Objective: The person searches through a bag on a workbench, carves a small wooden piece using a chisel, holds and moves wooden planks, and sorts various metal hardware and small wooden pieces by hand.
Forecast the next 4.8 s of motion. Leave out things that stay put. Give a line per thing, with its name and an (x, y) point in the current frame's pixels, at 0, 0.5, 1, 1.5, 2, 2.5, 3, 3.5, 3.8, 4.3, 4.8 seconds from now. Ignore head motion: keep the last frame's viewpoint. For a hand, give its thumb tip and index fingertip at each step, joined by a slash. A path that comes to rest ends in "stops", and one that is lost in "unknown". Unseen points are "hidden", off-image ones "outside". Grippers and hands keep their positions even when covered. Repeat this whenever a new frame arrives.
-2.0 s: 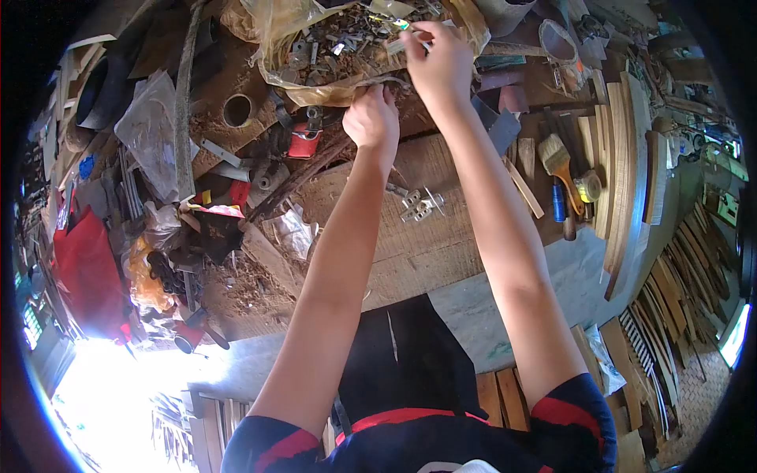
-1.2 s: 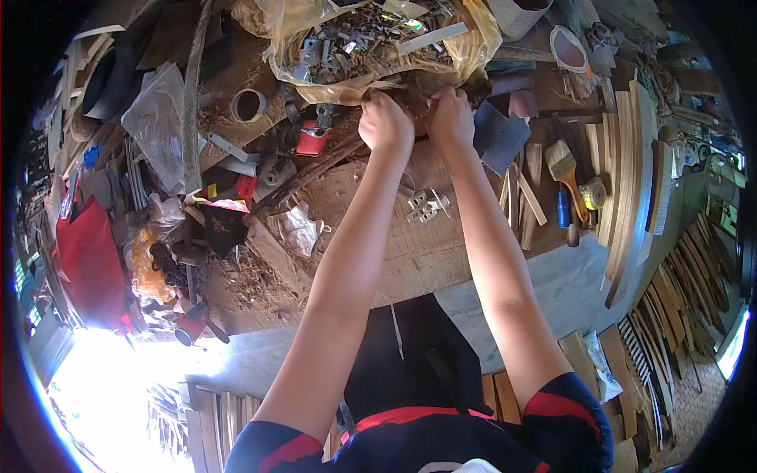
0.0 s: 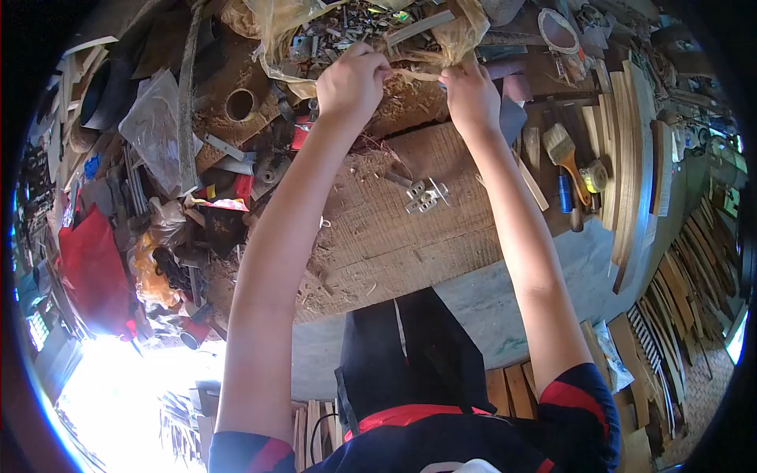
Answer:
yellow plastic bag of hardware: (369, 35) (370, 33) (356, 6) (372, 19) (410, 8) (399, 9) (361, 14) (349, 16) (358, 18) (374, 11) outside
white BIDV helmet: hidden hidden outside outside outside outside outside outside (188, 13) stops
left hand: (384, 72)/(385, 70) (371, 42)/(365, 42) outside outside outside outside outside (176, 25)/(187, 16) (230, 21)/(237, 31) (295, 1)/outside outside
right hand: (448, 78)/(448, 76) (449, 28)/(454, 25) outside (407, 51)/(408, 50) (418, 99)/(423, 99) (417, 105)/(422, 106) (404, 97)/(408, 98) (413, 97)/(406, 92) (457, 75)/(451, 73) (466, 24)/(452, 27) outside

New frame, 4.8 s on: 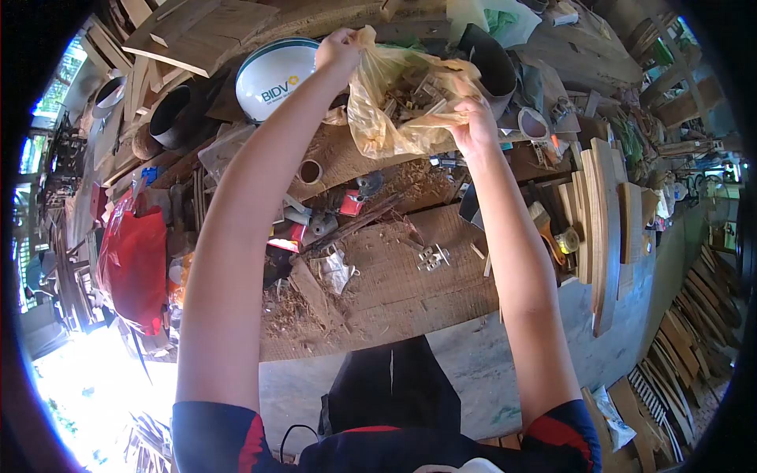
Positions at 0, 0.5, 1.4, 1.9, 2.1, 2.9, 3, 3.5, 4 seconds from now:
yellow plastic bag of hardware: (412, 97) (391, 95) (394, 106) (405, 130) stops
left hand: (357, 38)/(355, 34) (338, 41)/(339, 31) (353, 121)/(353, 112) (430, 176)/(427, 171) (426, 175)/(424, 171) (429, 169)/(424, 163) (416, 134)/(409, 129) (429, 175)/(428, 167) (425, 170)/(428, 162)
right hand: (456, 100)/(461, 93) (434, 109)/(442, 102) (460, 158)/(460, 156) (450, 170)/(459, 171) (449, 170)/(458, 172) (445, 170)/(456, 167) (446, 166)/(458, 158) (450, 166)/(459, 161) (454, 167)/(459, 161)

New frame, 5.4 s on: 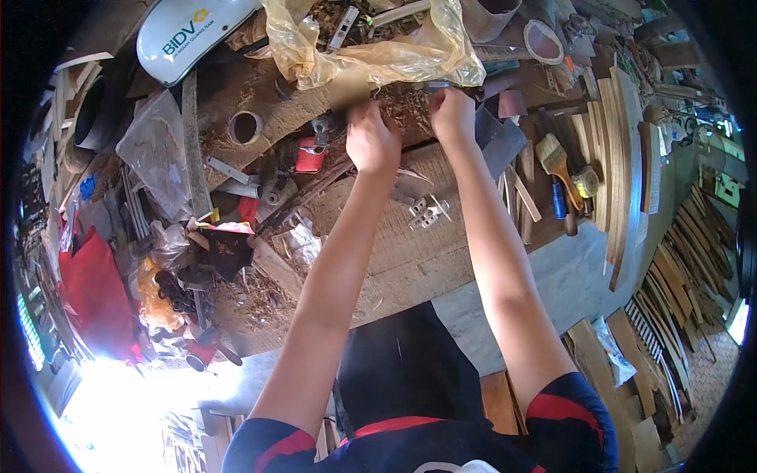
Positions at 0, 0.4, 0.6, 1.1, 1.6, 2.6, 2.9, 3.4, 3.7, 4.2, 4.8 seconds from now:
left hand: (386, 114)/(379, 106) (413, 102)/(408, 97) (408, 107)/(399, 94) (359, 139)/(357, 129) (357, 150)/(349, 149) (455, 90)/(456, 81) (443, 93)/(439, 79) (430, 86)/(425, 86) (419, 88)/(414, 86) (475, 92)/(473, 82) (474, 85)/(467, 84)
right hand: (430, 98)/(436, 99) (434, 94)/(440, 97) (432, 94)/(437, 98) (429, 107)/(432, 127) (374, 203)/(384, 188) (487, 108)/(490, 92) (495, 108)/(498, 91) (503, 109)/(511, 103) (505, 109)/(512, 104) (501, 113)/(506, 106) (488, 108)/(489, 91)

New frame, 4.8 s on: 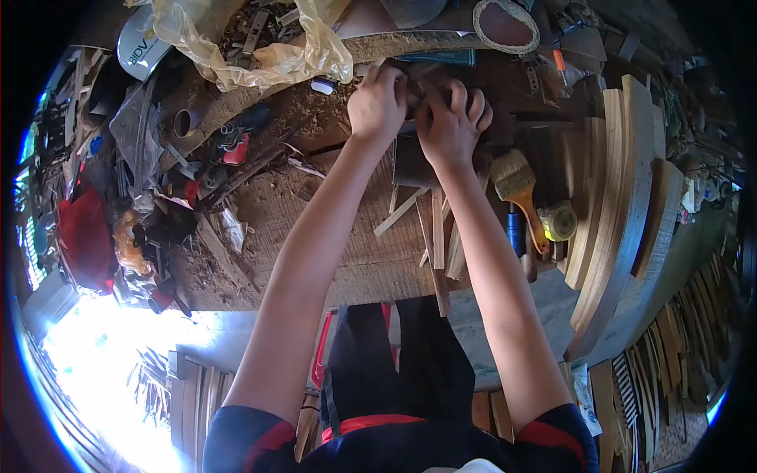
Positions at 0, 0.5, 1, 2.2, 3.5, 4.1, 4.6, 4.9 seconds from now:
small wooden block: (419, 76) (410, 102) (364, 148) hidden (86, 429) hidden outside outside
left hand: (405, 80)/(399, 79) (392, 130)/(398, 132) (326, 249)/(334, 257) (225, 384)/(226, 373) (87, 429)/(80, 418) unknown
right hand: (424, 108)/(428, 88) (447, 88)/(446, 65) (399, 148)/(379, 137) unknown

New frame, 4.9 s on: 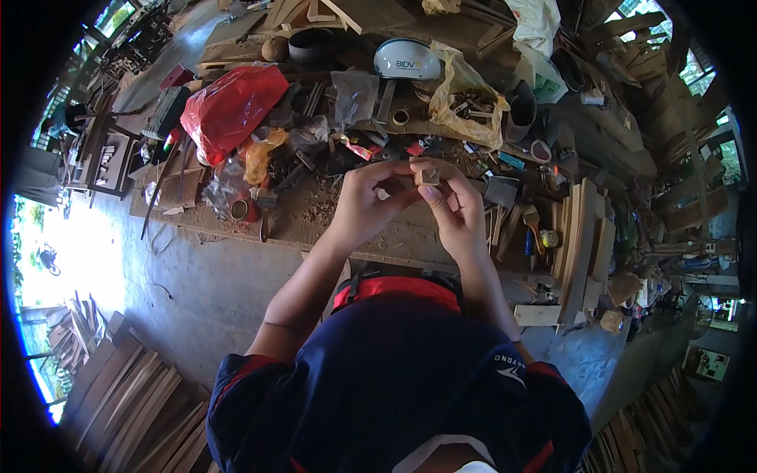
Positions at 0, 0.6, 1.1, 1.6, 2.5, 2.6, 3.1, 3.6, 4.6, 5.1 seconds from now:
small wooden block: (427, 177) (466, 170) (431, 236) (407, 255) (450, 255) (457, 248) stops
left hand: (418, 194)/(417, 173) (405, 196)/(404, 194) (389, 266)/(387, 245) (425, 257)/(422, 246) (477, 251)/(468, 249) (479, 247)/(469, 247) (465, 246)/(461, 243) (468, 248)/(461, 246) (440, 265)/(438, 267) (437, 265)/(434, 266)
right hand: (423, 188)/(419, 166) (486, 179)/(463, 161) (429, 238)/(432, 234) (420, 255)/(422, 249) (475, 255)/(476, 246) (486, 250)/(490, 240) (539, 233)/(542, 230) (538, 254)/(542, 261) stops

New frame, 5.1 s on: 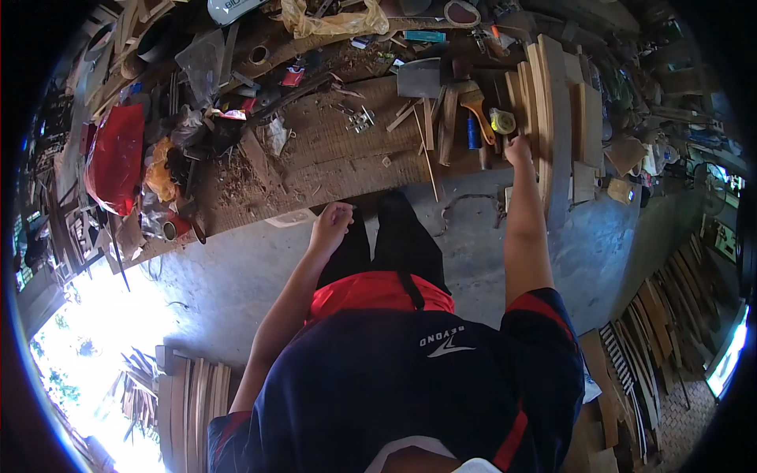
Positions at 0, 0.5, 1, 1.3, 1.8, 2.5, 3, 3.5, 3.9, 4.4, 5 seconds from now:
wooden-handled chisel: (509, 142) (504, 129) (499, 196) (442, 209) (410, 252) (414, 186) (402, 175) (402, 177) (406, 175) (400, 167) (408, 161)
left hand: (350, 210)/(350, 210) (348, 224)/(349, 223) (373, 210)/(373, 201) (420, 231)/(435, 219) (403, 246)/(415, 227) (340, 164)/(341, 163) (327, 175)/(328, 174) (387, 167)/(390, 160) (383, 160)/(388, 158) stops
right hand: (503, 142)/(511, 142) (491, 139)/(507, 140) (486, 220)/(504, 215) (441, 241)/(454, 230) (403, 250)/(412, 204) (423, 186)/(425, 189) (423, 172)/(415, 185) (418, 176)/(414, 188) (417, 180)/(419, 184) (396, 164)/(401, 170) (406, 164)/(412, 169)

